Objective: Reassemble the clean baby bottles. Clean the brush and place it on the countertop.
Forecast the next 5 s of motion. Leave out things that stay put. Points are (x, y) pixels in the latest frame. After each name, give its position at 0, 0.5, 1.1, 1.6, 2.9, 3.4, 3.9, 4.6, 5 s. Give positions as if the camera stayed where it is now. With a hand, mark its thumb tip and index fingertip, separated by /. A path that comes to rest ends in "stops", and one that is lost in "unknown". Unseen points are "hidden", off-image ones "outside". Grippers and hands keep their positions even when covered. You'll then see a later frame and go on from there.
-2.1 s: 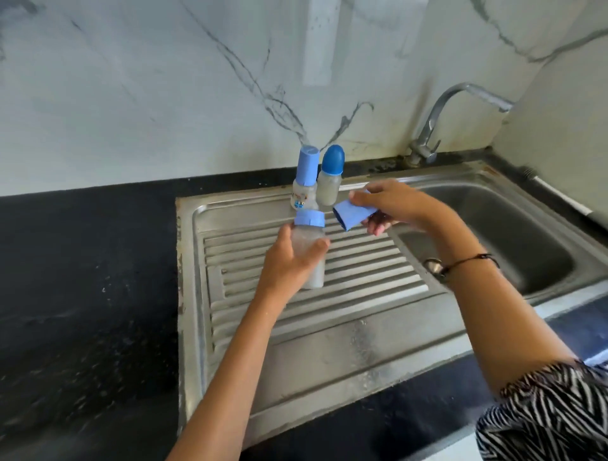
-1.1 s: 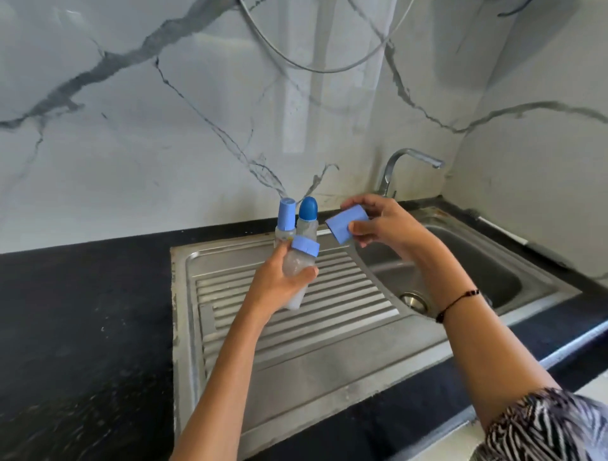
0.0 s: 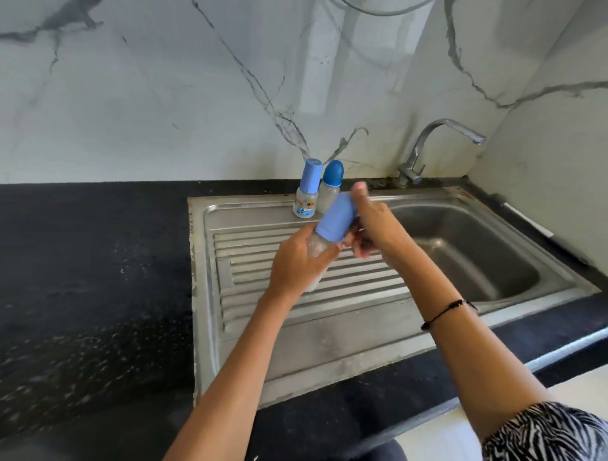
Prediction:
clear baby bottle with light blue collar: (316, 255) (272, 213) (270, 201) stops
light blue bottle cap: (339, 215) (273, 177) (275, 169) (275, 174) stops
white and grey bottle brush: (541, 229) (541, 229) (541, 229) (541, 229) (541, 229) (541, 229) (544, 229) (509, 220) (456, 223)
left hand: (345, 242)/(328, 232) (278, 199)/(271, 188) (271, 193)/(264, 179) (272, 195)/(252, 183) (529, 246)/(537, 242) (533, 228)/(538, 225) (527, 224)/(527, 222) (502, 202)/(515, 202) (445, 211)/(451, 207)
right hand: (351, 183)/(340, 221) (275, 205)/(280, 189) (278, 196)/(282, 188) (296, 206)/(295, 197) (541, 244)/(530, 239) (543, 230)/(534, 228) (539, 220)/(535, 217) (503, 203)/(503, 211) (445, 185)/(436, 182)

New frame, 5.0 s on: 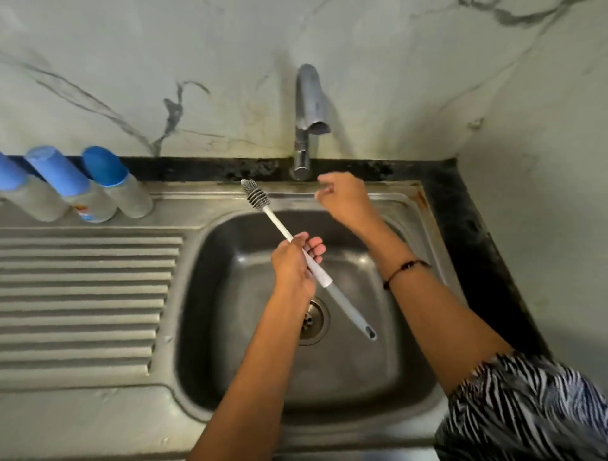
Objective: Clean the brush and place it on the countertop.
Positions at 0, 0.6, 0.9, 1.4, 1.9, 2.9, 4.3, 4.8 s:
white and grey bottle brush: (312, 265) (303, 247) (306, 236) (290, 199) (260, 174) (253, 178) (308, 205) (322, 227)
left hand: (304, 239)/(308, 236) (298, 225)/(302, 221) (306, 219)/(308, 213) (295, 193)/(300, 192) (286, 191)/(290, 193) (310, 206)/(302, 199) (311, 201)/(318, 197) (309, 205)/(321, 201)
right hand: (319, 193)/(318, 182) (305, 202)/(284, 165) (303, 217)/(298, 218) (304, 217)/(299, 219) (305, 210)/(298, 224) (322, 218)/(317, 221) (321, 240)/(319, 232) (328, 246)/(334, 243)

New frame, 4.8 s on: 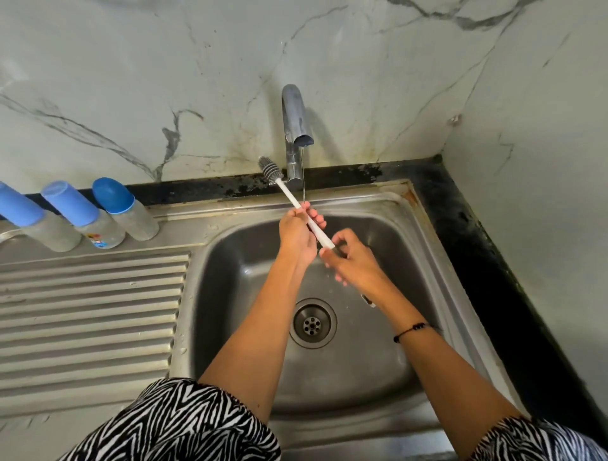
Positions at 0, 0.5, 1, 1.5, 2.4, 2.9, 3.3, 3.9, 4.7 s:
white and grey bottle brush: (316, 231) (336, 257) (336, 260) (330, 264) (333, 267) (328, 271) (330, 265) (328, 254) (323, 263)
left hand: (303, 212)/(313, 207) (311, 210)/(321, 205) (319, 199)/(311, 195) (314, 179)/(312, 184) (290, 174)/(322, 191) (295, 177)/(308, 192) (299, 175)/(314, 188) (302, 171)/(320, 185) (291, 171)/(318, 188)
right hand: (323, 249)/(329, 245) (332, 248)/(330, 245) (335, 257)/(332, 261) (325, 264)/(327, 268) (326, 245)/(321, 260) (322, 242)/(318, 261) (328, 256)/(325, 251) (327, 253)/(325, 255) (323, 264)/(317, 264)

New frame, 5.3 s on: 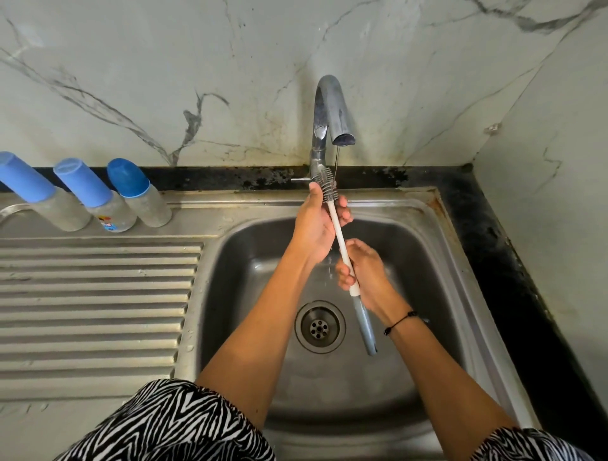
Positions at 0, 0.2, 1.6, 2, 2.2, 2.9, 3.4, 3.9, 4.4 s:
white and grey bottle brush: (347, 261) (343, 249) (275, 175) (265, 165) (268, 167) (335, 220) (352, 264) (338, 259) (349, 243)
left hand: (315, 183)/(340, 189) (328, 199)/(341, 196) (309, 201)/(307, 196) (302, 198)/(293, 189) (308, 200)/(300, 192) (326, 206)/(341, 206) (344, 214)/(353, 212) (315, 224)/(319, 223) (294, 236)/(297, 242)
right hand: (347, 247)/(341, 251) (338, 221)/(330, 238) (317, 197)/(314, 218) (322, 238)/(321, 232) (317, 226)/(316, 212) (349, 254)/(345, 245) (355, 302)/(353, 303) (357, 283)/(349, 273) (377, 249)/(370, 243)

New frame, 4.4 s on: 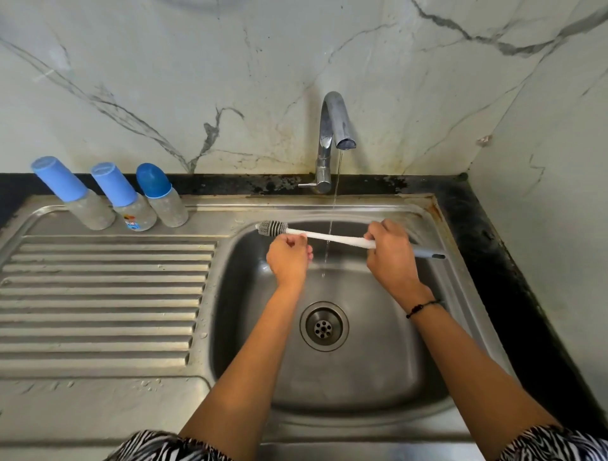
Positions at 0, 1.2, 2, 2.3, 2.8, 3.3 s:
white and grey bottle brush: (351, 241) (325, 191) stops
left hand: (300, 235)/(303, 240) (290, 190)/(288, 192) (291, 195)/(290, 187) (293, 197)/(291, 186) (302, 189)/(302, 181) (309, 189)/(301, 162)
right hand: (377, 248)/(370, 241) (344, 194)/(343, 187) (342, 195)/(345, 183) (348, 191)/(347, 176) (325, 185)/(320, 174) (318, 173)/(324, 178)

